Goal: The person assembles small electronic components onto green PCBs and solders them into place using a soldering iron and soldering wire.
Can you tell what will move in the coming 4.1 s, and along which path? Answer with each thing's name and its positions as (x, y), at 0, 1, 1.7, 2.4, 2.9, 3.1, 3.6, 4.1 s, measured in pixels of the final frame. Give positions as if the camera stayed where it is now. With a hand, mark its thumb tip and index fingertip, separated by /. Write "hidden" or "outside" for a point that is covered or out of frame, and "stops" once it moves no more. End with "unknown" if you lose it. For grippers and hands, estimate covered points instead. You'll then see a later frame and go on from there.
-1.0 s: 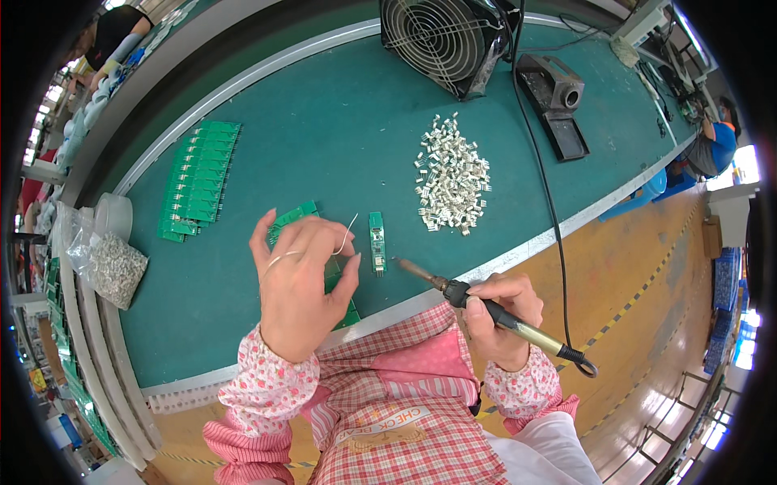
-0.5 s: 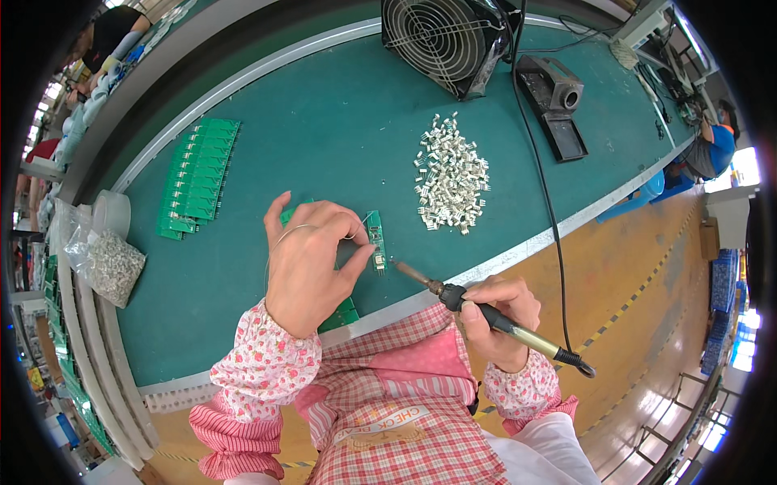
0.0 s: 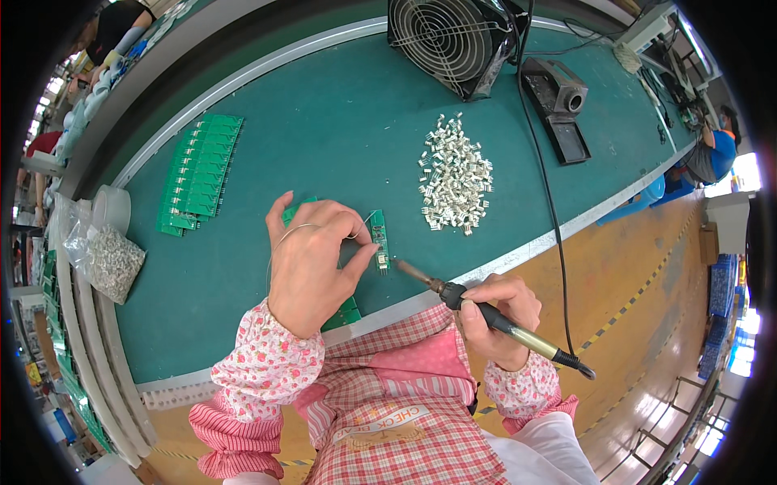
soldering iron: (488, 314) (491, 300) (482, 302) (487, 306) (487, 309) (485, 310) (485, 302) (513, 295)
thin solder wire: (357, 249) (366, 277) (351, 280) (364, 275) (366, 275) (367, 275) (368, 274) (346, 276)
narrow green circuit board: (380, 239) (380, 239) (380, 239) (380, 239) (380, 239) (380, 239) (381, 240) (400, 245)
right hand: (453, 305)/(470, 295) (477, 293)/(486, 281) (458, 295)/(471, 286) (461, 301)/(476, 291) (459, 301)/(476, 293) (457, 304)/(473, 294) (461, 302)/(468, 287) (493, 293)/(512, 279)

